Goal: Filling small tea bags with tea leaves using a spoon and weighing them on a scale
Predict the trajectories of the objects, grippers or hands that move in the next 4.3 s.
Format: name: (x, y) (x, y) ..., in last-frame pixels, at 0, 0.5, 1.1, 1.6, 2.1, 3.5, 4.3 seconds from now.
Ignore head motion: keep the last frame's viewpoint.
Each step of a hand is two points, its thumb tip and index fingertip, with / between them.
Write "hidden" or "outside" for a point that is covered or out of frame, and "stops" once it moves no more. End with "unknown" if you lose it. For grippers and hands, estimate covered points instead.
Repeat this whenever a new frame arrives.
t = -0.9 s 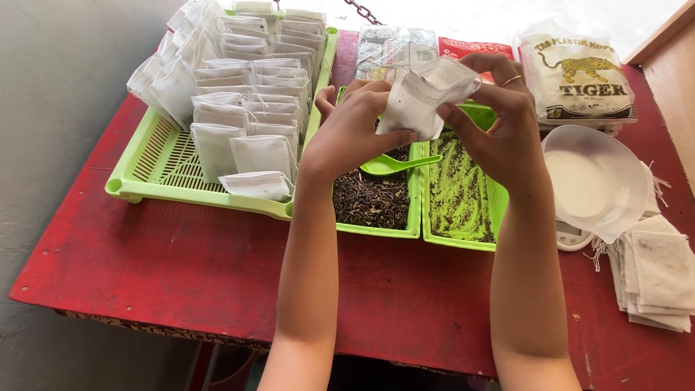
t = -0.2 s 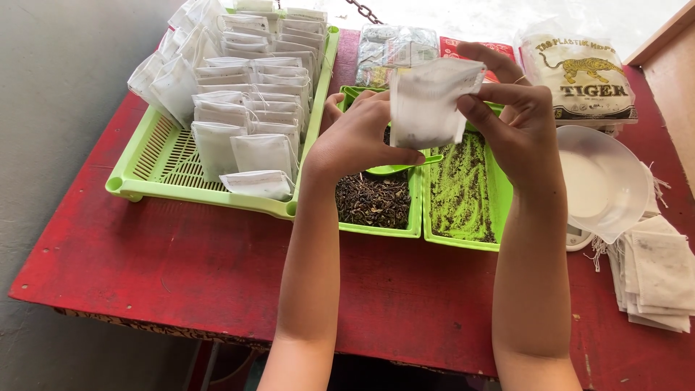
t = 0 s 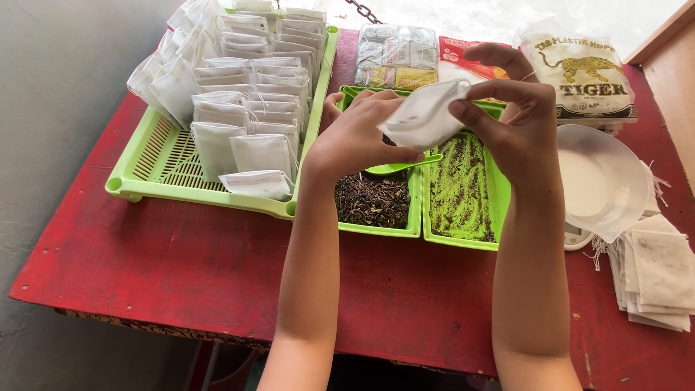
white filled tea bag: (426, 114) (435, 105) (439, 73) (449, 64) (451, 85) (442, 99) (452, 92)
left hand: (426, 158)/(418, 109) (433, 157)/(422, 114) (424, 116)/(409, 117) (426, 120)/(422, 117) (432, 116)/(420, 106) (430, 107)/(427, 107) (433, 110)/(426, 106)
right hand: (449, 105)/(461, 101) (467, 88)/(464, 89) (430, 120)/(432, 99) (422, 119)/(427, 104) (427, 134)/(430, 116) (443, 111)/(436, 101) (448, 104)/(448, 97)

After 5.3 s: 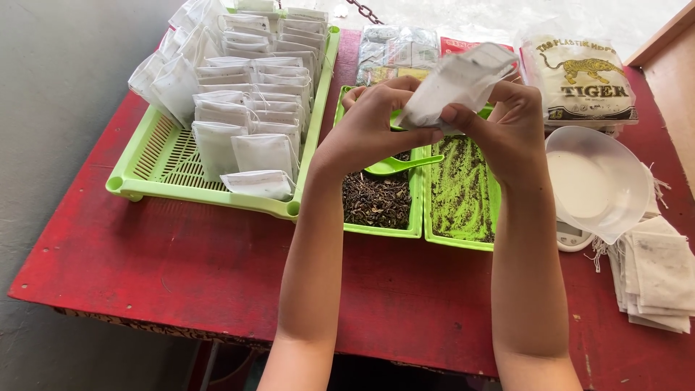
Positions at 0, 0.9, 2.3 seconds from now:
white filled tea bag: (456, 87) (428, 92) (407, 119)
left hand: (444, 138)/(438, 122) (419, 114)/(414, 113) (396, 104)/(392, 106)
right hand: (430, 108)/(446, 108) (433, 109)/(431, 100) (429, 107)/(435, 103)

